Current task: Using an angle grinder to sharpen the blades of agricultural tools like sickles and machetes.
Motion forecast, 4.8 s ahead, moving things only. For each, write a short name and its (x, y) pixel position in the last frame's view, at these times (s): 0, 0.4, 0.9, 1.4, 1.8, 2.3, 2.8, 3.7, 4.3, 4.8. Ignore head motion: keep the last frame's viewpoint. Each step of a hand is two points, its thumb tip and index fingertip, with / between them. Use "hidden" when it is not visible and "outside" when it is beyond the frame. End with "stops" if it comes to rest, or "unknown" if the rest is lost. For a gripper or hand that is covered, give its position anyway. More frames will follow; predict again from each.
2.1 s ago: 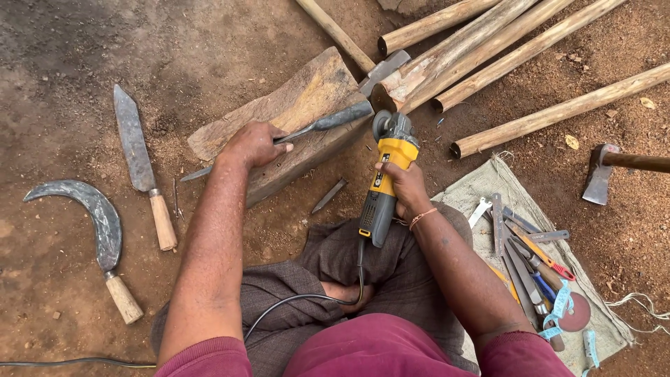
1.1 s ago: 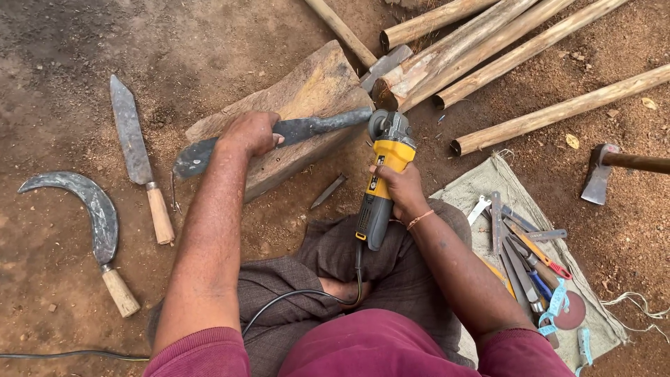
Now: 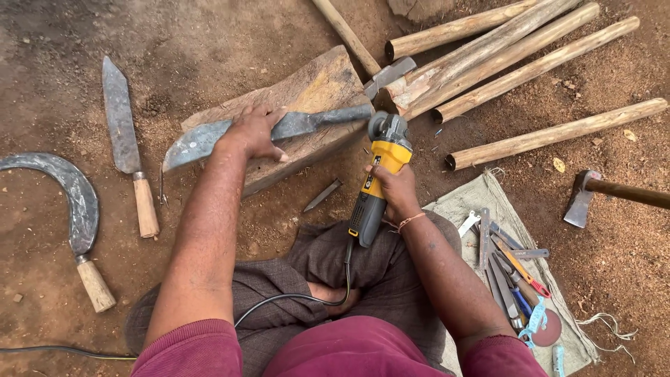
yellow and black angle grinder: (380, 176) (388, 175) (391, 174) (388, 172) (385, 173) (395, 175) (396, 169) (396, 169) (392, 163) (397, 168)
long machete blade with metal socket handle: (268, 129) (265, 131) (260, 122) (262, 113) (268, 115) (296, 117) (252, 144) (264, 206) stops
left hand: (286, 160)/(283, 111) (275, 137)/(282, 138) (279, 122)/(287, 126) (272, 120)/(287, 120) (280, 128)/(291, 114) (273, 127)/(268, 114) (254, 149)/(245, 122) (369, 243)/(378, 223) (450, 284)/(457, 206) outside/(502, 257)
right hand: (368, 169)/(379, 159) (376, 167)/(387, 157) (378, 164)/(387, 154) (375, 163)/(386, 151) (370, 166)/(383, 152) (385, 163)/(392, 154) (389, 157)/(393, 151) (391, 152)/(381, 144) (401, 141)/(383, 137) (403, 161)/(385, 150)

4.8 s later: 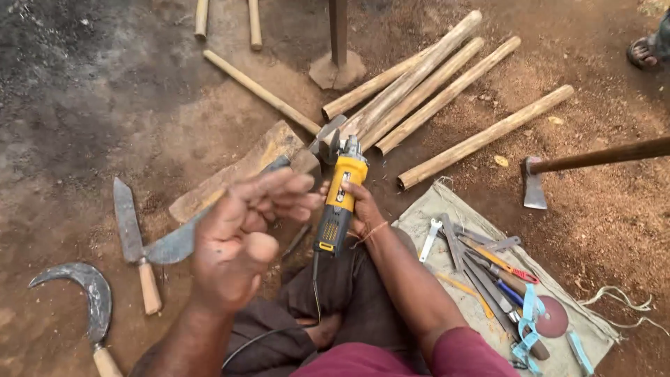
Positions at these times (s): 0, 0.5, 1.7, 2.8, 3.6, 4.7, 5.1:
yellow and black angle grinder: (342, 194) (355, 209) (348, 205) (346, 206) (360, 204) (358, 210) (358, 209)
left hand: (269, 245)/(285, 182) (109, 306)/(84, 208) (346, 275)/(341, 236) (349, 274)/(332, 236) (351, 270)/(349, 241) (350, 269)/(346, 246) (351, 270)/(346, 247)
right hand: (343, 186)/(331, 183) (354, 195)/(345, 189) (349, 190)/(338, 189) (346, 191)/(335, 189) (362, 193)/(352, 187) stops

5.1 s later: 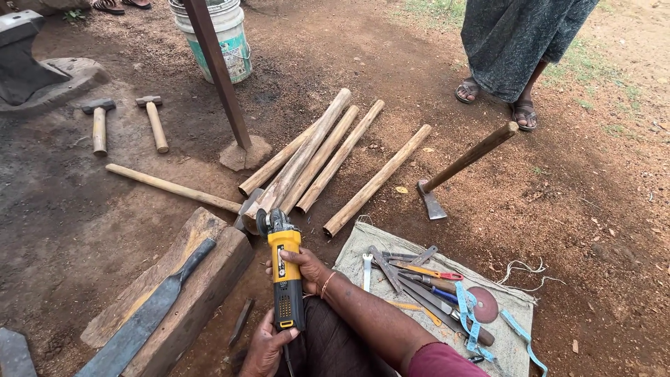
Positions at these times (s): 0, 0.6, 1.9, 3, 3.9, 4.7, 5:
left hand: (295, 329)/(287, 309) (303, 315)/(263, 258) (307, 331)/(295, 306) outside (108, 368)/outside outside outside
right hand: (281, 252)/(274, 249) (288, 248)/(278, 251) (288, 259)/(276, 256) (286, 263)/(280, 256) (276, 255)/(276, 246) (277, 262)/(272, 256) (279, 266)/(277, 257)

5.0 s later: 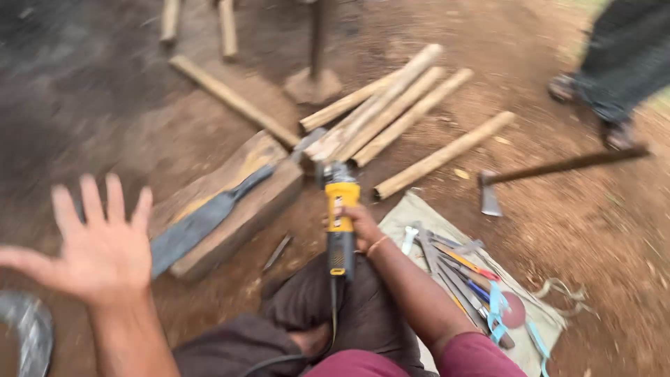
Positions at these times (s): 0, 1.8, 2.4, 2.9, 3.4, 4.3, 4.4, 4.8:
yellow and black angle grinder: (340, 218) (339, 222) (338, 223) (339, 219) (340, 228) (331, 191) (321, 184) (312, 183)
long machete blade with metal socket handle: (199, 223) hidden hidden (194, 233) (189, 246) (215, 241) stops
right hand: (337, 211)/(333, 202) (333, 211)/(332, 202) (332, 212)/(331, 204) (332, 208)/(331, 199) (334, 222)/(331, 211) (319, 199)/(319, 180) (313, 194)/(309, 173) (305, 197)/(310, 173)

